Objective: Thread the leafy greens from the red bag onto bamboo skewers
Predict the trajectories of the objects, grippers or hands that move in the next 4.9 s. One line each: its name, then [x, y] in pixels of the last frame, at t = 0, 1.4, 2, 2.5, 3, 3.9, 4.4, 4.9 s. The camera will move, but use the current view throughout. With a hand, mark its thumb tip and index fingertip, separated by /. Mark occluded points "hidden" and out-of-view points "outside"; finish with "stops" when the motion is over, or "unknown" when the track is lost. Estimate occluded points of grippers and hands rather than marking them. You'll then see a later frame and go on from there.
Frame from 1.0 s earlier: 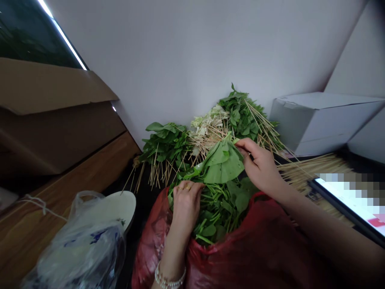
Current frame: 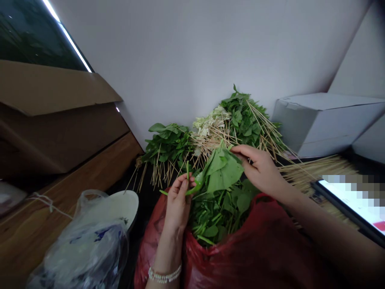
bamboo skewer with leafy greens: [223, 166] [204, 187] [203, 187] [204, 184] [233, 154] [229, 157] [218, 173] [208, 188]
green sprig with thick stem: [191, 186] [188, 178] [189, 178] [197, 175] [222, 147] [218, 151] [208, 167] hidden
curved green stem: hidden hidden hidden hidden [210, 183] [204, 183] [193, 190] [195, 186]
left hand: [189, 179]/[189, 175] [189, 181]/[188, 176] [191, 181]/[190, 178] [192, 182]/[192, 180] [211, 193]/[213, 186] [203, 186]/[200, 197] [185, 178]/[178, 173] [190, 180]/[187, 174]
right hand: [236, 156]/[227, 157] [222, 179]/[212, 180] [222, 181]/[212, 181] [226, 175]/[213, 174] [249, 152]/[234, 144] [243, 151]/[230, 148] [235, 164]/[219, 163] [226, 180]/[214, 182]

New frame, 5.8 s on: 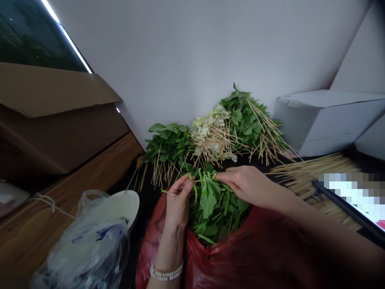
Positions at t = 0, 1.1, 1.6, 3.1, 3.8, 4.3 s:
bamboo skewer with leafy greens: [209, 188] [217, 157] [216, 156] [223, 149] stops
curved green stem: [195, 188] [207, 152] [207, 152] [212, 144] stops
thin green stem with narrow leaf: hidden hidden [209, 197] [189, 186] [210, 191] hidden
left hand: [193, 182]/[188, 175] [239, 224]/[240, 206] [208, 187]/[203, 182] [190, 186]/[185, 201] [198, 184]/[193, 176] [208, 191]/[209, 177]
right hand: [226, 180]/[216, 183] [238, 153]/[227, 151] [237, 153]/[227, 151] [241, 149]/[229, 146] stops

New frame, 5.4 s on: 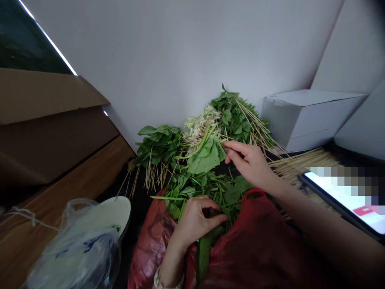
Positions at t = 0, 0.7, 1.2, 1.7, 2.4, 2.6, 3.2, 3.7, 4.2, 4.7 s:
bamboo skewer with leafy greens: [208, 153] [212, 172] [201, 189] [201, 188] [199, 190] [199, 191] [210, 151] [206, 155] stops
curved green stem: [199, 147] [198, 175] [193, 191] [193, 191] [191, 193] [191, 193] hidden hidden hidden hidden
green sprig with long leaf: [204, 245] [182, 210] [183, 210] [183, 212] [184, 214] [184, 215] [174, 158] [172, 163] stops
left hand: [226, 217]/[222, 214] [177, 181]/[178, 181] [184, 184]/[184, 180] [185, 184]/[185, 179] [188, 185]/[188, 185] [188, 185]/[188, 185] [218, 202]/[218, 200] [209, 194]/[210, 192] [222, 203]/[226, 201] [228, 205]/[237, 208]
right hand: [226, 151]/[218, 153] [220, 164]/[211, 166] [219, 178]/[207, 184] [219, 177]/[208, 184] [215, 181]/[204, 186] [216, 180]/[203, 183] [229, 148]/[219, 146] [226, 152]/[217, 154] [227, 151]/[217, 153] [230, 149]/[219, 150]

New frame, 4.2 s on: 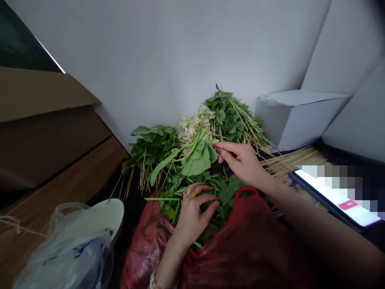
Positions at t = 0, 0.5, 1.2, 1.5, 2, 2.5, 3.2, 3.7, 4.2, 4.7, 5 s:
bamboo skewer with leafy greens: [200, 155] [205, 149] [208, 164] [198, 187] [193, 187] [190, 187] [188, 194] [186, 174] [185, 172] [186, 189] [185, 191]
green sprig with long leaf: [165, 163] [163, 163] [178, 200] [180, 224] [172, 223] [171, 224] [171, 225] [172, 183] [169, 191] [175, 227] [170, 229]
small leafy sprig: hidden hidden [167, 188] [175, 184] [177, 188] [179, 192] [180, 195] hidden hidden hidden hidden
left hand: [215, 202]/[220, 201] [221, 204]/[230, 207] [173, 184]/[181, 181] [177, 184]/[179, 181] [176, 184]/[177, 182] [177, 184]/[179, 184] [179, 189]/[178, 187] [158, 191]/[164, 186] [201, 243]/[206, 230] [181, 179]/[182, 173] [181, 185]/[182, 184]
right hand: [220, 151]/[210, 153] [223, 150]/[211, 150] [222, 160]/[213, 166] [215, 178]/[211, 189] [213, 180]/[210, 191] [213, 179]/[208, 190] [208, 183]/[202, 193] [211, 169]/[202, 171] [210, 163]/[203, 168] [204, 174]/[198, 182] [204, 178]/[199, 188]

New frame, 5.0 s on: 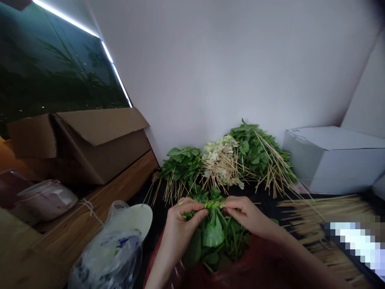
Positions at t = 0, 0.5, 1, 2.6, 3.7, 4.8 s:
bamboo skewer with leafy greens: [213, 222] [196, 218] [203, 189] [189, 157] stops
green sprig with long leaf: [194, 246] [184, 248] [188, 205] hidden hidden hidden
left hand: [206, 211]/[207, 210] [197, 211]/[198, 207] [211, 217]/[192, 186] [223, 252]/[232, 246] [236, 280]/[247, 281] [238, 279]/[249, 282]
right hand: [225, 208]/[219, 216] [229, 202]/[222, 202] [225, 180]/[219, 179] [208, 161]/[206, 158] [283, 207]/[281, 209] [261, 205]/[257, 204]

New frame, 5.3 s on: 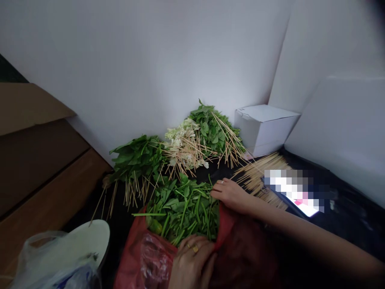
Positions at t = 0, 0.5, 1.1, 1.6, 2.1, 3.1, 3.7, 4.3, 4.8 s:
bare bamboo skewer: hidden hidden hidden hidden hidden [197, 194] [207, 185] [210, 180] [201, 200]
bare green stalk: hidden hidden hidden hidden hidden hidden hidden [199, 215] [181, 222]
left hand: [212, 251]/[219, 250] [209, 252]/[219, 250] [208, 254]/[218, 248] [209, 253]/[218, 252] [209, 254]/[218, 250] [224, 264]/[234, 256] [202, 213]/[203, 214] [195, 203]/[196, 207] [177, 208]/[177, 206]
right hand: [216, 195]/[214, 199] [224, 188]/[221, 188] [207, 198]/[206, 199] [244, 171]/[239, 172] [234, 177]/[233, 180] [205, 194]/[197, 198] [209, 189]/[205, 192] [214, 184]/[206, 182] [209, 202]/[200, 200]

